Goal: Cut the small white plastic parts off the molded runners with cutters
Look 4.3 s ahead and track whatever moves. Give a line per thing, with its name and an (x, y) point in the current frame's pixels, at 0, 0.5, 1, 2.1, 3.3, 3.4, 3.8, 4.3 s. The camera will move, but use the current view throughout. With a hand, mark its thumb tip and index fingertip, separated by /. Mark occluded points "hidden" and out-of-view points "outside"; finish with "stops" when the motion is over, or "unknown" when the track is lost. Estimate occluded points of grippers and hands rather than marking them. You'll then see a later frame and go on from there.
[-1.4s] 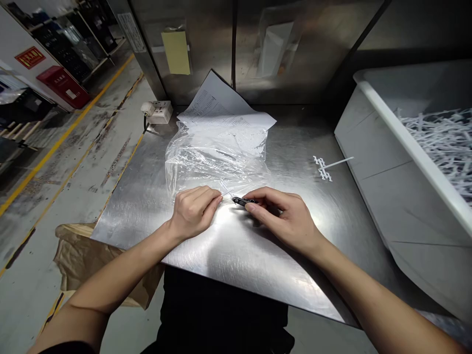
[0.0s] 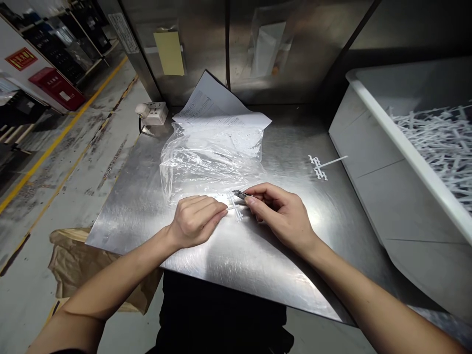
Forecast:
white plastic molded runner: (235, 206) (236, 208) (237, 209) (236, 210) (226, 197) stops
left hand: (225, 210)/(227, 212) (225, 211)/(229, 212) (231, 215)/(230, 214) (230, 212)/(226, 217) (214, 198)/(220, 199) stops

